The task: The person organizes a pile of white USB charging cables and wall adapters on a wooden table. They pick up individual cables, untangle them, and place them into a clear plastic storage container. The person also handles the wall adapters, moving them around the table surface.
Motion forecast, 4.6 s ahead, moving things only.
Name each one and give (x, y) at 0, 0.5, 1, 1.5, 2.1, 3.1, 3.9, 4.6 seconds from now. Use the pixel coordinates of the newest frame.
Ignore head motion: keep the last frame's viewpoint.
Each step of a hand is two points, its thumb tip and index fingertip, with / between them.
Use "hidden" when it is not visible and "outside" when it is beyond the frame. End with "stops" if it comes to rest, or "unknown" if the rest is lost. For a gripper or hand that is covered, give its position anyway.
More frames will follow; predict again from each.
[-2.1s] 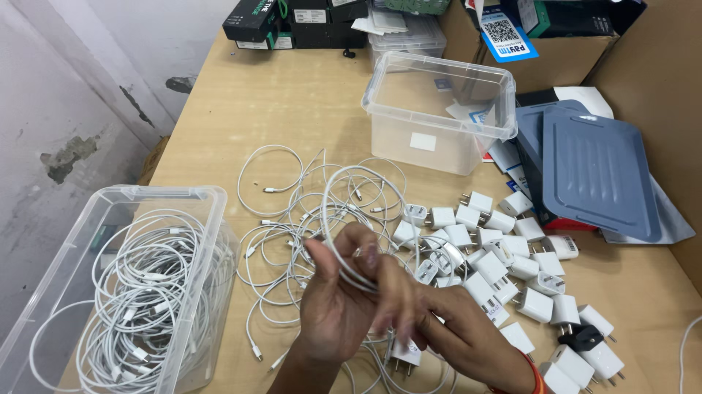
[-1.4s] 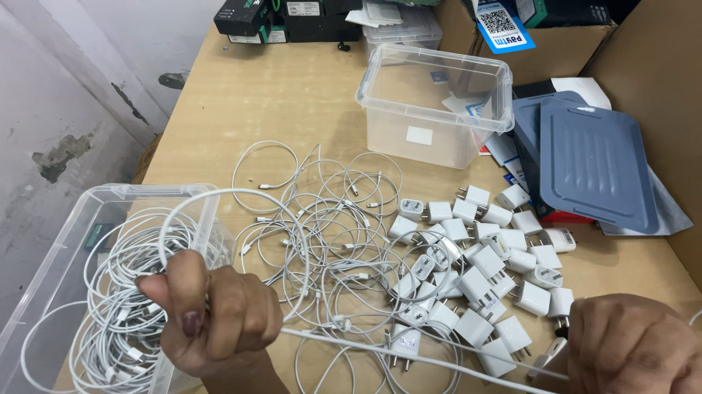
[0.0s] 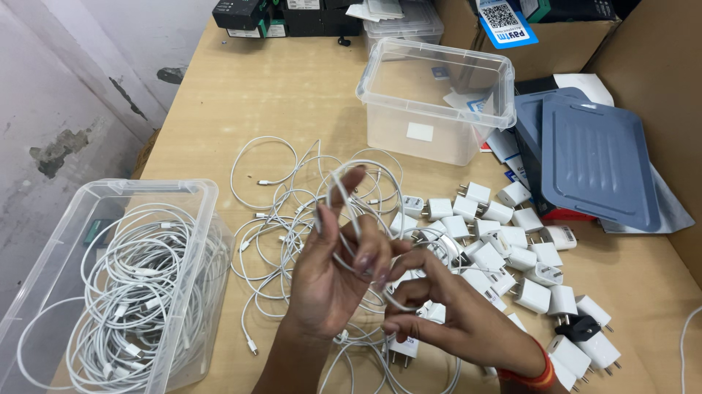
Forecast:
white USB cable: (367, 224) (403, 284) (395, 247) (392, 240) (418, 316) (433, 289) (400, 279) (168, 217)
left hand: (311, 207)/(365, 173) (396, 330)/(393, 364) (421, 231)/(434, 226) (420, 230)/(436, 237) (386, 316)/(415, 388) (411, 315)/(422, 322) (360, 250)/(390, 259) (116, 211)/(134, 207)
right hand: (391, 327)/(391, 284) (460, 259)/(455, 247) (435, 244)/(429, 196) (459, 258)/(460, 201) (453, 341)/(385, 217) (471, 300)/(453, 270) (439, 278)/(422, 235) (457, 271)/(445, 234)

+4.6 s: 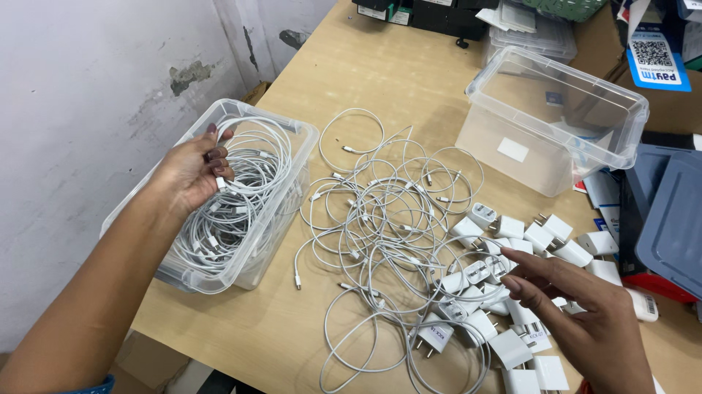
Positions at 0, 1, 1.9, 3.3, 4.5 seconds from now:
white USB cable: (252, 153) (234, 176) hidden hidden hidden
white USB cable: hidden hidden (624, 263) (701, 246) (538, 272)
left hand: (216, 134)/(229, 135) (259, 194)/(268, 161) (446, 247)/(442, 236) (489, 263)/(491, 245) (471, 189)/(467, 146)
right hand: (513, 287)/(511, 247) (424, 310)/(415, 266) outside outside (535, 302)/(518, 349)

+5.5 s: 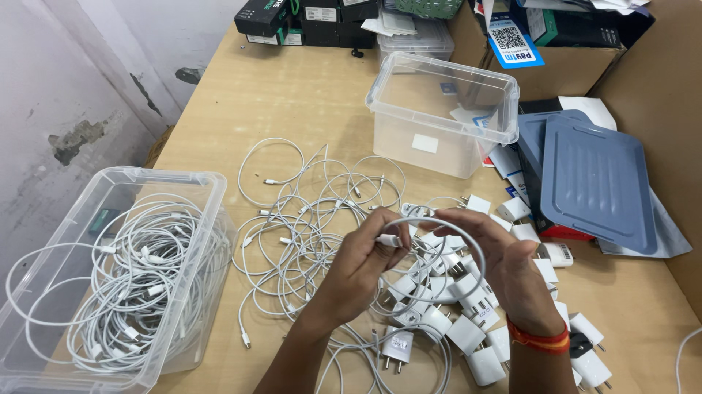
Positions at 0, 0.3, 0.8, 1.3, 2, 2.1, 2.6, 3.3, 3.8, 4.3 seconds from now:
white USB cable: (433, 257) (416, 268) (418, 256) (437, 258) (415, 261) (418, 265) (417, 279) (153, 232) hidden hidden
left hand: (396, 230)/(405, 243) (382, 237)/(396, 241) (386, 236)/(410, 197) (390, 248)/(414, 222) (390, 236)/(392, 219) (388, 248)/(403, 231) (396, 261)/(427, 273) (176, 238)/(163, 239) (156, 270)/(138, 230) (169, 280)/(153, 247)
right hand: (531, 246)/(442, 217) (441, 228)/(438, 203) (460, 254)/(444, 224) (533, 247)/(528, 228) (431, 285)/(434, 235) (442, 273)/(435, 236) (460, 266)/(450, 236) (470, 261)/(461, 239) (444, 273)/(433, 243) (417, 286)/(412, 235)

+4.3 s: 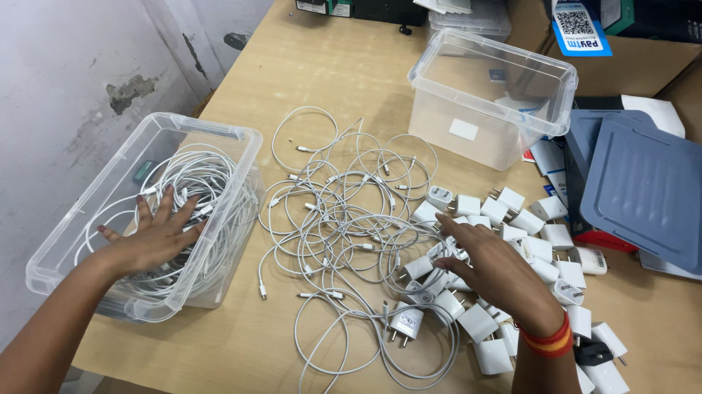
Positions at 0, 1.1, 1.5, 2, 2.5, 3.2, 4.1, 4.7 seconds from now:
white USB cable: hidden (609, 202) (536, 195) (410, 172) (484, 220) (492, 208) (432, 186) (421, 179)
left hand: (202, 230)/(190, 198) (405, 208)/(402, 176) (382, 203)/(388, 213) (221, 140)/(240, 141) (311, 144)/(311, 144) (401, 190)/(437, 195) (337, 162)/(375, 166) (335, 176)/(361, 191)
right hand: (437, 264)/(439, 214) outside outside/(694, 205) outside outside (604, 223)/(580, 222) (486, 225)/(464, 221) (445, 259)/(432, 205)

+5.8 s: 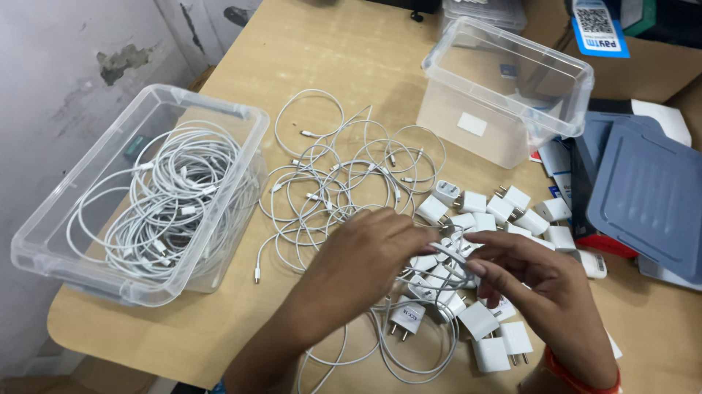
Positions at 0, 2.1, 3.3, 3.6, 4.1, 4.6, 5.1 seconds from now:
white USB cable: hidden hidden (470, 210) (635, 152) (506, 172) (441, 193) (467, 215)
left hand: (413, 246)/(432, 231) (398, 189)/(387, 181) (476, 242)/(479, 215) (473, 320)/(479, 287) (427, 173)/(459, 170) (409, 178)/(404, 136) (408, 183)/(428, 177)

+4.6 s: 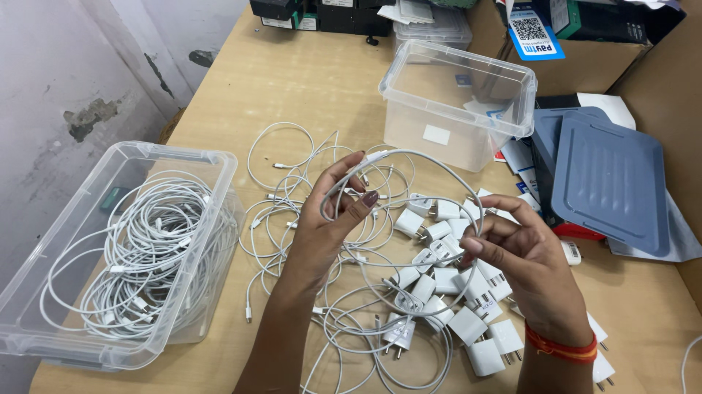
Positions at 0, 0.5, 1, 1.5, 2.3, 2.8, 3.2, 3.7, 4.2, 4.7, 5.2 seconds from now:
white USB cable: (406, 208) (433, 225) (450, 232) (445, 254) (433, 211) (312, 227) (138, 225) (154, 249) hidden hidden hidden
white USB cable: hidden hidden hidden hidden hidden hidden hidden hidden hidden (367, 283) (503, 234)
large clear plastic cable container: (132, 254) (132, 254) (132, 254) (132, 254) (132, 254) (132, 254) (132, 254) (132, 254) (160, 251) (160, 258) (160, 258)
left hand: (372, 200)/(363, 160) (372, 204)/(391, 195) (409, 212)/(409, 181) (434, 228)/(463, 229) (371, 197)/(401, 194) (247, 238)/(269, 235) (91, 249)/(83, 248) (177, 289)/(176, 234) (191, 324)/(199, 254) (226, 277)/(214, 232) (400, 256)/(407, 246)
right hand: (474, 242)/(476, 211) (496, 229)/(491, 197) (482, 243)/(487, 196) (440, 264)/(451, 209) (483, 236)/(473, 190) (361, 236)/(349, 215) (173, 251)/(161, 197) (170, 288)/(204, 275) (251, 252)/(247, 238) (366, 244)/(357, 234) (602, 208)/(632, 171)

